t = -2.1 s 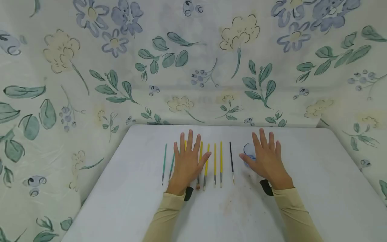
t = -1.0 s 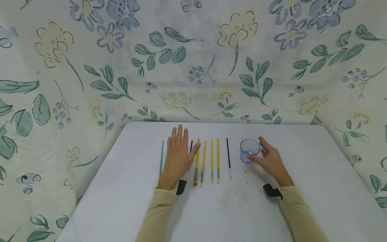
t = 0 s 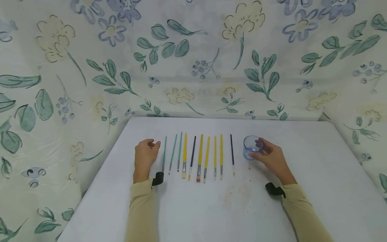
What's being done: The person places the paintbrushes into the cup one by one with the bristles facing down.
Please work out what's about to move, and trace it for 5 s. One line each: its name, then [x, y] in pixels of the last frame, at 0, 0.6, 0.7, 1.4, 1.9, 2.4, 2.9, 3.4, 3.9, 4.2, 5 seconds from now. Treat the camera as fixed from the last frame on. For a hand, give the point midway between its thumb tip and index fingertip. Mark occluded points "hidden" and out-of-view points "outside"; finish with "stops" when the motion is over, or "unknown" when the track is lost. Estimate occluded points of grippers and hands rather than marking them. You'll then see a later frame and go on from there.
teal paintbrush: [164, 155] [164, 155] [165, 155] [163, 160] [162, 155] [175, 144] [197, 134] [213, 125] [226, 120] [235, 122] [247, 128]
left hand: [148, 140] [155, 152] [155, 153] [154, 156] [152, 151] [165, 142] [186, 133] [202, 125] [215, 120] [224, 120] [236, 129]

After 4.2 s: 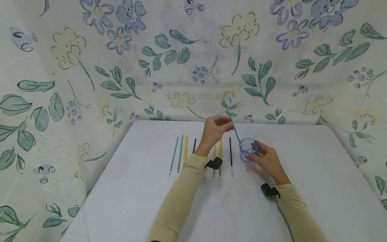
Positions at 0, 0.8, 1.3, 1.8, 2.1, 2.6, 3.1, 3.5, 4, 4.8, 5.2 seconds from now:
teal paintbrush: [232, 124] [244, 130] [246, 134] stops
teal paintbrush: [174, 156] [174, 156] [174, 156] [174, 156] [174, 156] [174, 156] [174, 156] [174, 156] [173, 156] [172, 156] [178, 145]
left hand: [222, 122] [234, 131] [235, 135] [232, 135] [220, 130] [186, 128] [165, 137] [164, 145] [165, 150] [164, 148] [166, 138]

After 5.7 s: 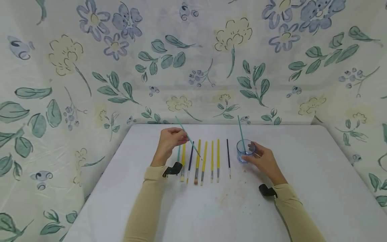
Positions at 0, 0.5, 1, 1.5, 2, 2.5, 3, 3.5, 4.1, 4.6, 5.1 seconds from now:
teal paintbrush: [189, 138] [201, 131] [214, 124] [226, 122] [234, 128] [237, 132] [238, 133] [237, 137] [234, 138] [233, 140] [228, 138]
left hand: [176, 132] [188, 126] [201, 120] [214, 120] [220, 121] [223, 125] [226, 130] [225, 131] [214, 132] [217, 128] [218, 128]

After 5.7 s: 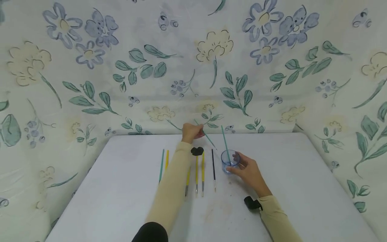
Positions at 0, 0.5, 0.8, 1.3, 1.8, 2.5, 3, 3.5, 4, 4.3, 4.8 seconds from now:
teal paintbrush: [206, 134] [207, 130] [216, 138] [221, 144] [224, 147] stops
teal paintbrush: [161, 169] [161, 169] [161, 169] [161, 169] [161, 169] [161, 169] [161, 169] [161, 169] [161, 170] [159, 172] [154, 173]
left hand: [192, 128] [193, 123] [200, 129] [208, 138] [211, 142] [191, 140] [155, 144] [148, 159] [151, 164] [151, 166] [146, 165]

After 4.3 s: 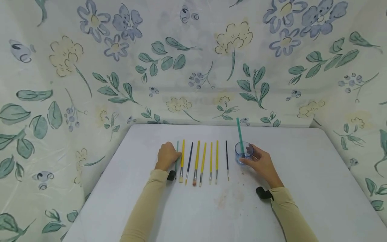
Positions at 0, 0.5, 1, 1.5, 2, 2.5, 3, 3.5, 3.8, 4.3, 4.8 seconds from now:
teal paintbrush: [177, 159] [172, 160] [180, 145] [197, 136] [211, 129] [224, 128] [231, 134] [234, 138] [235, 139] [239, 139] [239, 139]
left hand: [168, 154] [164, 153] [167, 137] [184, 131] [198, 126] [212, 125] [219, 130] [222, 133] [223, 135] [219, 134] [192, 131]

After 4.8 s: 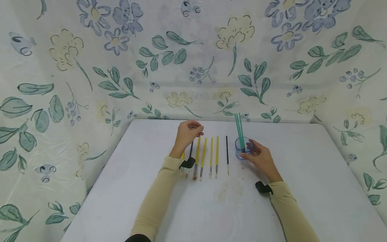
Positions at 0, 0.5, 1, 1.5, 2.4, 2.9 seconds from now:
yellow flat paintbrush: [183, 155] [183, 155] [183, 155] [180, 157] [183, 153] [191, 146]
left hand: [193, 127] [172, 134] [172, 143] [172, 150] [174, 143] [180, 136]

